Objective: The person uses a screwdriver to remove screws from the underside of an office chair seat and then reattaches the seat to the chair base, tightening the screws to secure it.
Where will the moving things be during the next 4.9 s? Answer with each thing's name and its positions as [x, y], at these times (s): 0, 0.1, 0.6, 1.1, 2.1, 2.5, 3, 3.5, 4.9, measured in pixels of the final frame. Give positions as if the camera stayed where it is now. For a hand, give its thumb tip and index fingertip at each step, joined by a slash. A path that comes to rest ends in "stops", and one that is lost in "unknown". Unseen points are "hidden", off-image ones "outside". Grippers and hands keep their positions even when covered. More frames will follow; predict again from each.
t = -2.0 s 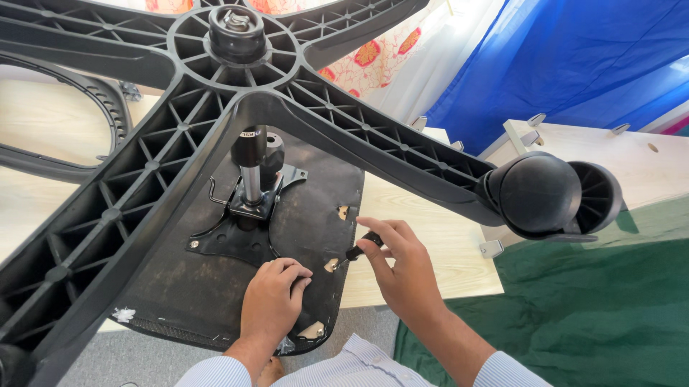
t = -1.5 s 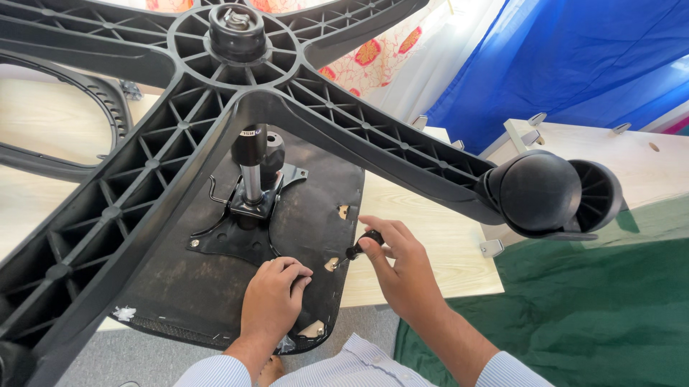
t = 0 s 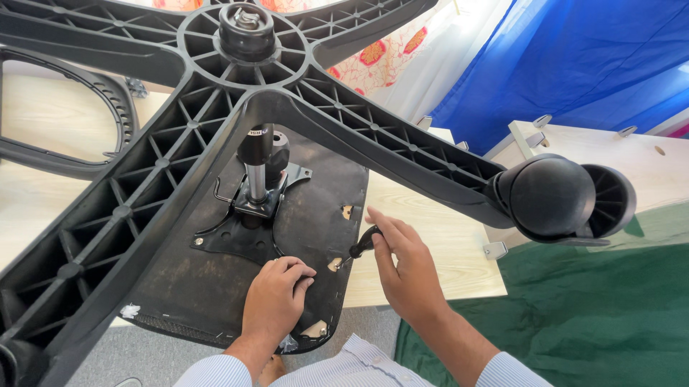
black-handled screwdriver: [361, 246] [360, 247] [359, 249] [358, 246] [362, 249] [360, 252] [359, 250] [364, 244] [315, 252]
left hand: [310, 279]/[309, 276] [311, 279]/[309, 277] [310, 280]/[310, 277] [309, 280]/[309, 275] [308, 282]/[310, 275] [309, 285]/[310, 280] [310, 284]/[311, 280] [311, 288]/[313, 278] [261, 330]/[264, 301]
right hand: [374, 235]/[368, 207] [366, 241]/[361, 218] [365, 243]/[360, 221] [364, 241]/[360, 217] [373, 242]/[364, 216] [369, 250]/[361, 223] [360, 249]/[364, 227] [365, 240]/[374, 218] [309, 257]/[320, 240]

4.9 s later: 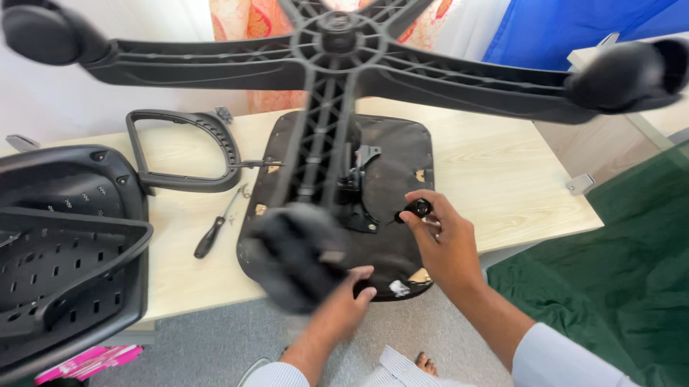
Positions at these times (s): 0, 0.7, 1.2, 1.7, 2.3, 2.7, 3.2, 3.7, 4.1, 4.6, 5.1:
black-handled screwdriver: [410, 212] [301, 249] [311, 238] [295, 234] [287, 230] [286, 229] [285, 230] [286, 233] [287, 233] [287, 237] [307, 231]
small metal screw with washer: [244, 191] [244, 191] [244, 191] [244, 191] [244, 191] [244, 191] [244, 191] hidden hidden hidden [246, 219]
left hand: [375, 290]/[370, 269] [277, 298]/[283, 279] [240, 254]/[242, 246] [241, 218]/[242, 209] [234, 213]/[238, 209] [231, 215]/[234, 215] [232, 215]/[234, 216] [232, 203]/[233, 203] [231, 217]/[233, 215] [234, 225]/[238, 218] [240, 216]/[246, 216]
right hand: [406, 216]/[411, 202] [288, 250]/[301, 236] [298, 245]/[308, 233] [289, 237]/[300, 224] [280, 234]/[291, 224] [279, 232]/[292, 221] [279, 233]/[292, 223] [280, 236]/[293, 226] [283, 235]/[298, 226] [281, 239]/[296, 231] [321, 225]/[328, 220]

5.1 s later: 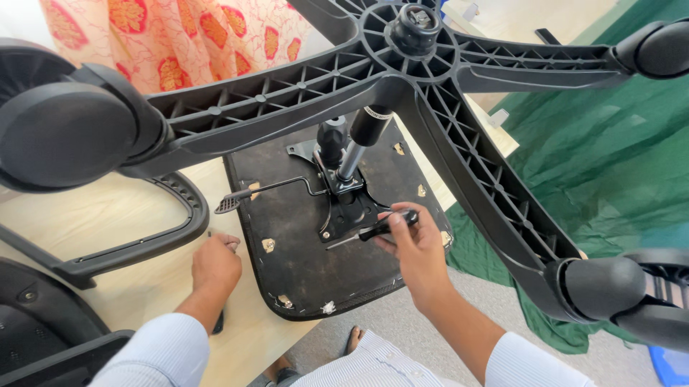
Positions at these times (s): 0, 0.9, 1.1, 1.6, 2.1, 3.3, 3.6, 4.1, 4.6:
black-handled screwdriver: [377, 229] [333, 179] [332, 174] [350, 176] [379, 179] [459, 174] [489, 193] [474, 189] [468, 171]
small metal screw with washer: [231, 246] hidden hidden hidden [300, 255] hidden hidden [434, 160] [425, 154]
left hand: [232, 245]/[237, 243] [262, 263]/[264, 261] [265, 264]/[268, 261] [256, 264]/[251, 264] [293, 252]/[299, 242] [428, 180]/[440, 172] [450, 166]/[440, 159] [434, 161]/[431, 146] [425, 145]/[383, 160]
right hand: [397, 217]/[392, 211] [357, 135]/[347, 140] [354, 133]/[347, 137] [366, 135]/[355, 135] [370, 171]/[372, 159] [447, 184]/[433, 172] [459, 168]/[447, 166] [444, 164]/[441, 167] [436, 154]/[427, 155]

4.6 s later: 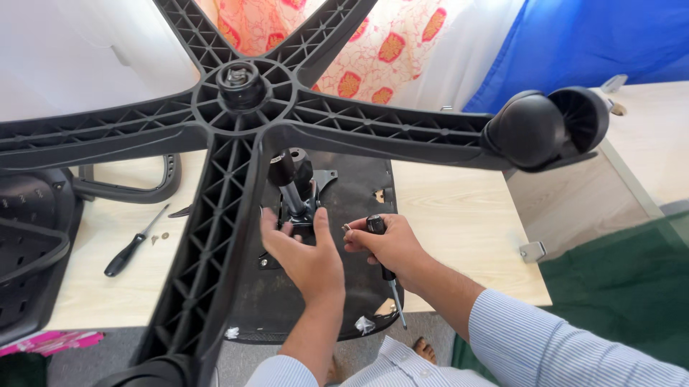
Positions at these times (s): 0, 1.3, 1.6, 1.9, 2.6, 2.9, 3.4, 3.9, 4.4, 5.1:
black office chair seat with wheeled base: [289, 191] [277, 172] [285, 168] [287, 169] [280, 180] [282, 192] [282, 192] [282, 192] [289, 176] [297, 185]
black-handled screwdriver: [388, 271] [407, 275] [409, 270] [410, 264] [421, 263] [415, 258] [400, 269] [405, 261] [400, 164] [417, 193]
small metal screw with washer: [347, 228] [369, 231] [371, 224] [372, 217] [379, 225] [373, 226] hidden hidden hidden hidden
left hand: [325, 216]/[275, 211] [286, 134]/[288, 132] [290, 134]/[294, 131] [294, 147]/[294, 143] [291, 194]/[284, 190] [298, 228]/[293, 223] [346, 240]/[352, 237] [330, 237]/[335, 236] [308, 252]/[309, 250] [302, 257]/[305, 257]
right hand: [351, 233]/[348, 229] [372, 240]/[372, 236] [371, 230]/[371, 228] [374, 226]/[374, 221] [384, 232]/[383, 230] [378, 232]/[375, 227] [353, 246]/[354, 244] [360, 239]/[357, 229] [387, 186]/[392, 151] [400, 217]/[416, 178]

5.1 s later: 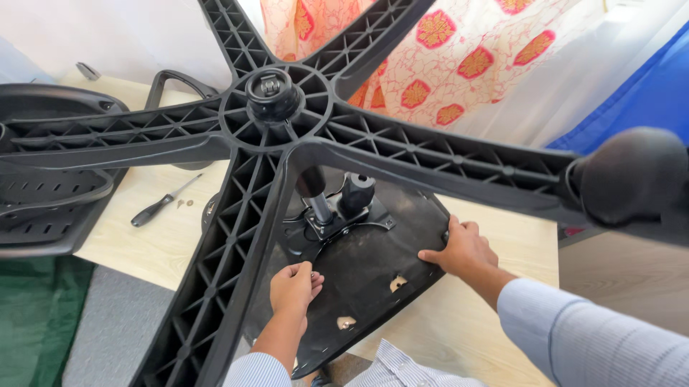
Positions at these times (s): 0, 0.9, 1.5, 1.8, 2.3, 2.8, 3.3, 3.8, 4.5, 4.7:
black office chair seat with wheeled base: [317, 199] [313, 205] [323, 195] [329, 196] [324, 180] [323, 184] [337, 182] [353, 191] [332, 189] [327, 190]
black-handled screwdriver: [447, 236] [481, 303] [459, 369] [475, 375] [461, 300] [463, 309] [445, 356] outside [450, 348] [448, 331]
left hand: [307, 266]/[312, 266] [333, 212]/[322, 222] [340, 205]/[330, 209] [340, 220]/[328, 214] [298, 284]/[298, 299] [289, 302]/[284, 320] [274, 289]/[264, 301] [274, 278]/[260, 289] [298, 314]/[284, 312] [306, 316]/[273, 305]
right hand: [419, 257]/[451, 220] [421, 261]/[449, 238] [402, 310]/[439, 308] [412, 299]/[441, 305] [432, 242]/[454, 252] [415, 267]/[435, 267] [408, 294]/[420, 307] [402, 325]/[404, 346] [425, 287]/[429, 303] [422, 274]/[428, 295]

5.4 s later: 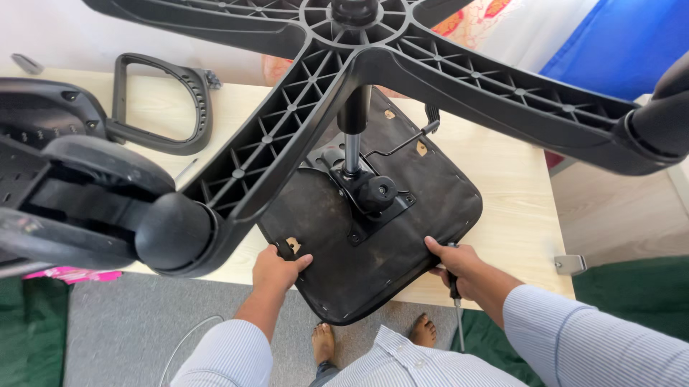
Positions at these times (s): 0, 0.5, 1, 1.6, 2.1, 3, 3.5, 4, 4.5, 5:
black office chair seat with wheeled base: [352, 140] [355, 136] [339, 134] [338, 137] [342, 136] stops
black-handled screwdriver: [454, 289] [422, 314] [429, 298] [417, 319] [401, 341] [360, 295] [361, 301] stops
left hand: [310, 259]/[292, 251] [285, 235]/[270, 223] [283, 248]/[264, 246] [272, 247]/[255, 246] [265, 234]/[249, 226] [302, 250]/[307, 213] [299, 261]/[306, 216] stops
right hand: [427, 238]/[434, 259] [398, 255]/[403, 274] [425, 240]/[422, 260] [412, 256]/[412, 276] [400, 269]/[424, 288] [350, 263]/[367, 242] [342, 274]/[360, 236] [344, 277]/[361, 238] stops

